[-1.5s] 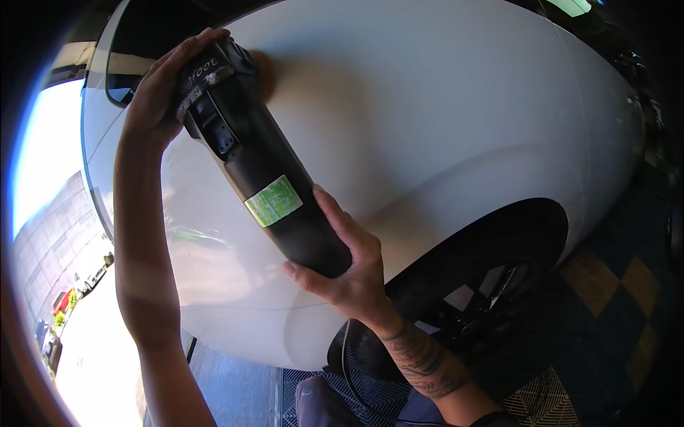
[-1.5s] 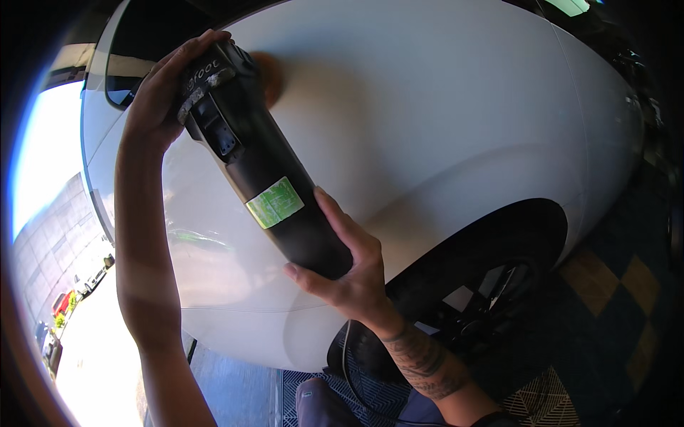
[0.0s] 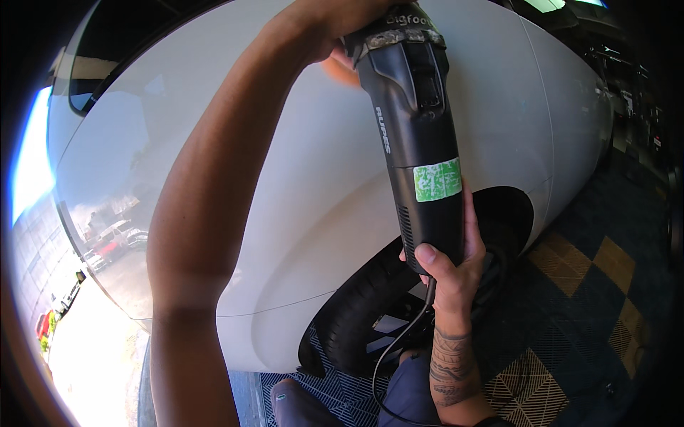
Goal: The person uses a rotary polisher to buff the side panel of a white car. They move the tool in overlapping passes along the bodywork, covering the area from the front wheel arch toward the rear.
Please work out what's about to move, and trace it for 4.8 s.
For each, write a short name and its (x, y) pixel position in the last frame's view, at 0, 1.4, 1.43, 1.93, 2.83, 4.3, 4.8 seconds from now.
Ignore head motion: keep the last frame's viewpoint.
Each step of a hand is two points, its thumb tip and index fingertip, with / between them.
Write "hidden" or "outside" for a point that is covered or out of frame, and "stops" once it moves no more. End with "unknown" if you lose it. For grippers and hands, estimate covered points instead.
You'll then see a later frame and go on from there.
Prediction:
black corded polisher with orange pad: (417, 128) (426, 160) (426, 159) (432, 163) (440, 154) (370, 189) (318, 205)
left hand: outside/(408, 18) (408, 32)/(408, 21) (407, 31)/(408, 21) (399, 23)/(407, 20) outside/(408, 4) outside unknown
right hand: (418, 247)/(447, 183) (442, 289)/(468, 209) (443, 289)/(469, 209) (450, 289)/(473, 208) (470, 285)/(485, 197) (406, 322)/(427, 221) (345, 320)/(381, 233)

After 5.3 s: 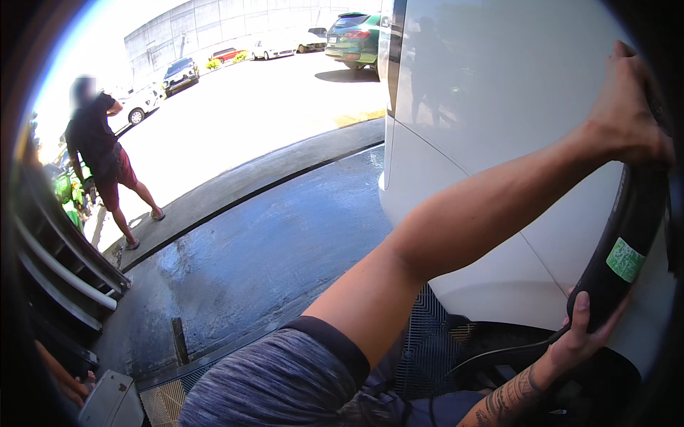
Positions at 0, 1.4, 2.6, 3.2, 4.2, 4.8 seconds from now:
black corded polisher with orange pad: (639, 213) (550, 133) (479, 92) (438, 70) (418, 98) (433, 111)
right hand: (588, 296)/(625, 276) (521, 216)/(572, 176) (472, 168)/(513, 127) (440, 143)/(473, 96) (425, 170)/(449, 123) (437, 192)/(463, 148)

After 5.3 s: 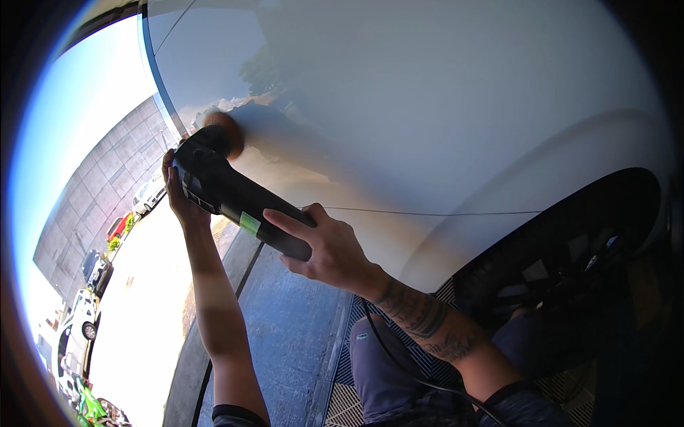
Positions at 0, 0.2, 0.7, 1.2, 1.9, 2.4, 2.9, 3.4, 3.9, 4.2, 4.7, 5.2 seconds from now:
black corded polisher with orange pad: (232, 193) (236, 192) (254, 190) (278, 185) (318, 176) (373, 180) (443, 175) (513, 179) (569, 180) (601, 189) (613, 194) (652, 182)
left hand: (171, 169)/(172, 151) (173, 165)/(175, 147) (177, 154)/(181, 135) (187, 139)/(192, 115) (208, 111)/(223, 82) (250, 105)/(275, 78) (313, 62)/(354, 36) (419, 39)/(444, 19) (540, 55)/(524, 23) (625, 126)/(589, 46) unknown
right hand: (286, 257)/(269, 205) (293, 258)/(278, 206) (310, 263)/(300, 209) (334, 265)/(331, 211) (369, 270)/(382, 213) (408, 280)/(428, 227) (450, 290)/(483, 231) (500, 295)/(536, 240) (534, 303)/(571, 243) (548, 302)/(592, 248) (563, 307)/(594, 249) (582, 334)/(611, 275)

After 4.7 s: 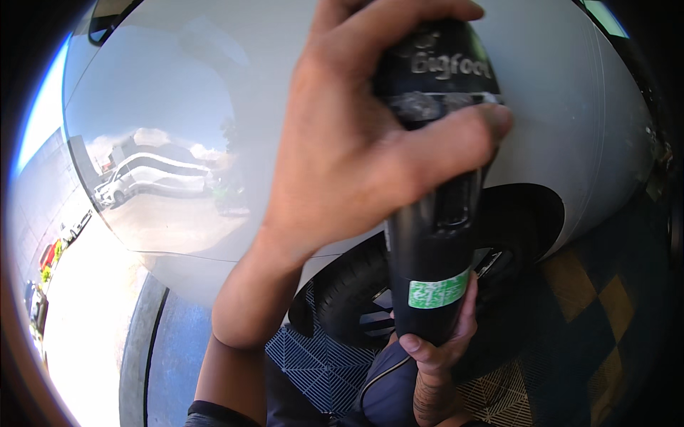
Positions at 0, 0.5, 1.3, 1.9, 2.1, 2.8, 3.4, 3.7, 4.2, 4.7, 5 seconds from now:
black corded polisher with orange pad: (436, 197) (523, 165) (519, 225) (459, 245) (432, 250) (337, 249) (244, 252) (203, 264) (151, 271) (135, 272) (133, 271)
left hand: (474, 141)/outside (517, 167)/(492, 41) (514, 263)/(517, 190) (424, 284)/(406, 196) (378, 293)/(343, 205) (278, 295)/(206, 217) (193, 285)/(152, 231) (171, 284)/(138, 231) (124, 280)/(108, 231) (95, 268)/(90, 239) (92, 265)/(88, 241)
right hand: (400, 341)/(455, 267) (421, 378)/(489, 296) (420, 381)/(481, 310) (381, 387)/(461, 324) (361, 389)/(444, 325) (327, 382)/(409, 322) (286, 359)/(339, 309) (259, 356)/(272, 311) (220, 342)/(205, 304) (187, 329)/(168, 293) (177, 322)/(159, 281)

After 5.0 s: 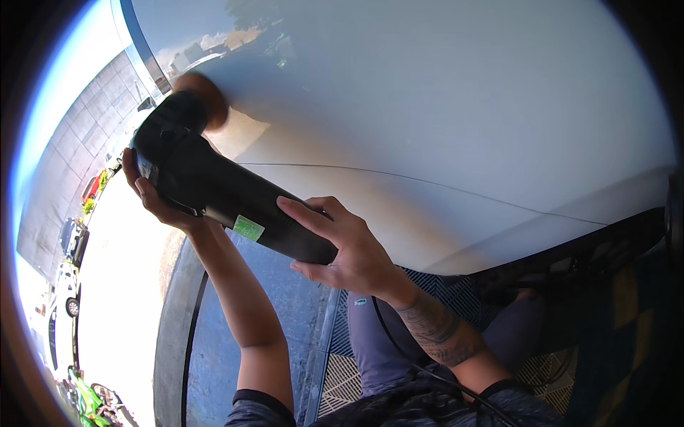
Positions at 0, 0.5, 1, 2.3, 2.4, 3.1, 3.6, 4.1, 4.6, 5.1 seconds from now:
black corded polisher with orange pad: (219, 184) (223, 203) (241, 210) (317, 232) (320, 231) (385, 239) (435, 246) (535, 267) (599, 264) (616, 233)
left hand: (136, 184)/(131, 148) (159, 201)/(148, 175) (169, 202)/(157, 176) (224, 214)/(197, 166) (226, 214)/(199, 166) (283, 214)/(273, 161) (306, 168)/(327, 105) (519, 213)/(528, 175) (650, 285)/(640, 265) (652, 292)/(666, 255)
right hand: (297, 265)/(280, 200) (294, 270)/(273, 221) (320, 280)/(303, 237) (383, 307)/(390, 264) (385, 308)/(392, 265) (426, 320)/(449, 279) (462, 330)/(488, 290) (513, 347)/(545, 306) (549, 337)/(577, 293) (572, 325)/(585, 274)

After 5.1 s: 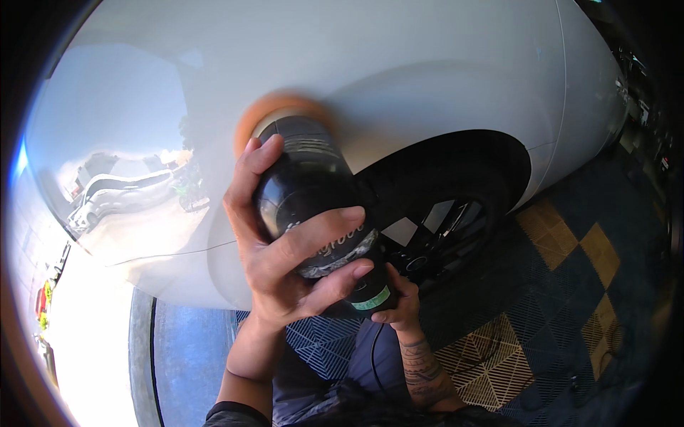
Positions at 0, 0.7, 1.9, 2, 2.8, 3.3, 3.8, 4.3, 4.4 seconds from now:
black corded polisher with orange pad: (318, 219) (463, 165) (443, 197) (426, 207) (338, 254) (292, 269) (259, 281) (228, 289) (219, 289)
left hand: (367, 265)/(341, 209) (485, 210)/(501, 173) (456, 245)/(466, 217) (439, 259)/(441, 229) (331, 307)/(300, 285) (281, 328)/(246, 313) (229, 334)/(199, 315) (186, 333)/(161, 308) (181, 333)/(157, 305)
right hand: (368, 320)/(375, 264) (436, 297)/(424, 252) (426, 307)/(426, 257) (419, 308)/(420, 256) (360, 321)/(372, 273) (324, 333)/(337, 286) (300, 343)/(314, 299) (290, 359)/(300, 311) (283, 358)/(294, 311)

